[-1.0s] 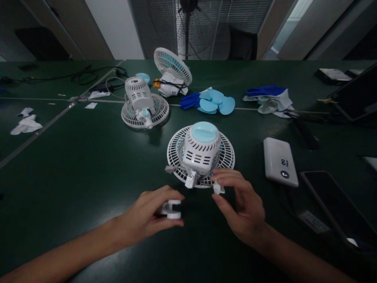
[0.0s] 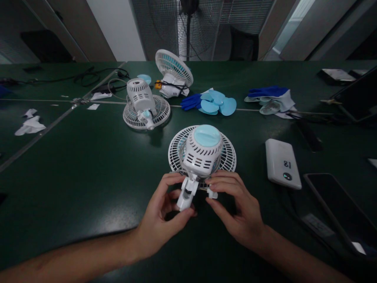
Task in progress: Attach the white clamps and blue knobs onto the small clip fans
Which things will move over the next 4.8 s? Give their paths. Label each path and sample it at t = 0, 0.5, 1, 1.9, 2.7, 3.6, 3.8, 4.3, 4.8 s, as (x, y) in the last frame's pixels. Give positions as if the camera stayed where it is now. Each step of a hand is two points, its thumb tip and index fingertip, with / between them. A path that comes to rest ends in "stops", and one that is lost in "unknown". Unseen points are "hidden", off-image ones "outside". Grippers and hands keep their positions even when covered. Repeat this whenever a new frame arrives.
white clamp arm: (187, 195) (201, 197) (198, 200) (195, 194) stops
white screw knob: (212, 193) (217, 187) (208, 190) (204, 193) stops
left hand: (191, 212)/(186, 183) (193, 217)/(195, 193) (190, 194)/(195, 188) (195, 200)/(204, 187) stops
right hand: (212, 199)/(211, 190) (216, 196)/(216, 186) (215, 195)/(207, 187) (211, 199)/(206, 192) (211, 199)/(205, 192) (215, 198)/(208, 189) (215, 198)/(208, 187) (209, 194)/(206, 196) (207, 188)/(209, 208)

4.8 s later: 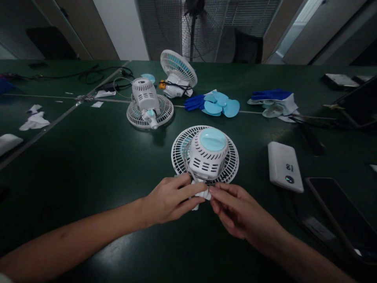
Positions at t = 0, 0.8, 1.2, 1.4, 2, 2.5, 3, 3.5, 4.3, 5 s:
right hand: (210, 189)/(212, 208) (214, 198)/(210, 189) (212, 193)/(211, 204) (212, 193)/(210, 197) (212, 197)/(211, 202) (219, 202)/(210, 192) (211, 195)/(209, 197) (211, 192)/(208, 198) (213, 200)/(208, 197) (210, 191)/(208, 204)

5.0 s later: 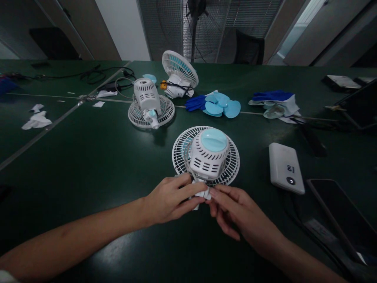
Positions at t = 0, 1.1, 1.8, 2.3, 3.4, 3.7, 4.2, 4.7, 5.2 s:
right hand: (211, 191)/(208, 204) (211, 195)/(207, 199) (214, 201)/(208, 197) (213, 199)/(209, 199) (211, 190)/(206, 208) (210, 199)/(205, 198) (210, 198)/(205, 203) (211, 195)/(206, 205) (212, 191)/(205, 210)

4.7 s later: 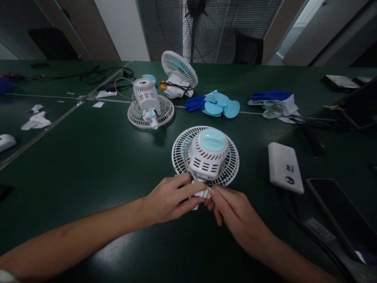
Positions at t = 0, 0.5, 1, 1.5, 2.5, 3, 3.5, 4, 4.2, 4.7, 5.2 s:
white fan with blue cap: (207, 154) (208, 154) (207, 153) (207, 154) (208, 154) (159, 173) (71, 130) (81, 118) stops
white clamp arm: (198, 194) (198, 194) (198, 194) (197, 194) (198, 194) (113, 209) (50, 153) (67, 141) stops
white screw knob: (207, 193) (208, 193) (207, 194) (207, 194) (208, 193) (123, 204) (98, 170) (72, 136) stops
blue screw knob: (151, 114) (151, 114) (151, 114) (151, 114) (151, 114) (151, 114) (151, 114) (151, 114) (147, 115) (141, 116) (166, 139)
left hand: (198, 200)/(206, 188) (198, 200)/(206, 188) (199, 200)/(206, 188) (198, 200)/(207, 188) (199, 201)/(207, 188) (122, 207)/(129, 193) (75, 153)/(54, 146) (125, 128)/(120, 109) (153, 123)/(153, 115) (144, 120)/(143, 112) (142, 117)/(136, 110)
right hand: (210, 194)/(206, 204) (211, 190)/(205, 209) (212, 191)/(205, 211) (211, 189)/(204, 210) (210, 185)/(206, 209) (219, 189)/(215, 200) (217, 185)/(215, 196) (217, 186)/(215, 196) stops

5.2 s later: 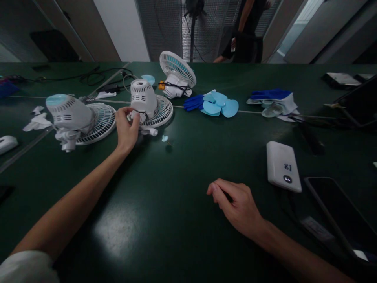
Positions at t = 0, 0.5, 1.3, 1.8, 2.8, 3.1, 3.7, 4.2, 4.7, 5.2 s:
white fan without cap: (147, 103) (176, 126) (211, 159) stops
white clamp arm: (149, 131) (157, 155) (177, 210) (183, 207) (189, 195) (191, 195) (194, 196) (194, 194) (192, 193) (194, 198)
blue screw knob: (165, 139) (165, 139) (223, 200) (217, 200) (217, 198) (219, 195) (217, 199) (217, 186) (213, 194) (205, 190)
left hand: (140, 117)/(135, 110) (171, 147)/(165, 143) (172, 223)/(187, 200) (186, 217)/(189, 202) (191, 210)/(188, 199) (193, 211)/(188, 191) (197, 219)/(191, 181) (196, 216)/(191, 178) (195, 214)/(190, 181) (197, 217)/(192, 181)
right hand: (213, 187)/(210, 197) (216, 180)/(212, 168) (215, 204)/(217, 197) (215, 204)/(215, 203) (215, 204)/(216, 207) (217, 199)/(219, 203) (220, 199)/(218, 202) (224, 196)/(218, 196) (220, 196)/(215, 195) (212, 195)/(208, 195)

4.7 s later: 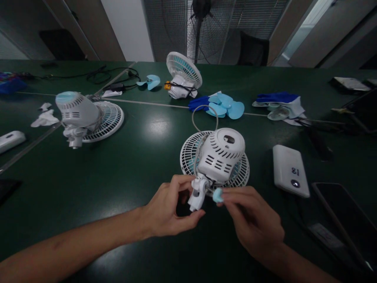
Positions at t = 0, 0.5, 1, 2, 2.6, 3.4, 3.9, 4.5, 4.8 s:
white clamp arm: (198, 194) (200, 199) stops
blue screw knob: (218, 196) (210, 192) (210, 195) stops
left hand: (201, 216)/(197, 182) (203, 219)/(199, 182) (202, 218)/(210, 187) stops
right hand: (228, 198)/(223, 197) (219, 197)/(215, 197) (221, 200)/(216, 194) (220, 201)/(218, 199) (222, 202)/(218, 196) (220, 199)/(216, 195) (219, 201)/(217, 194) (218, 198)/(217, 202) (220, 202)/(217, 192)

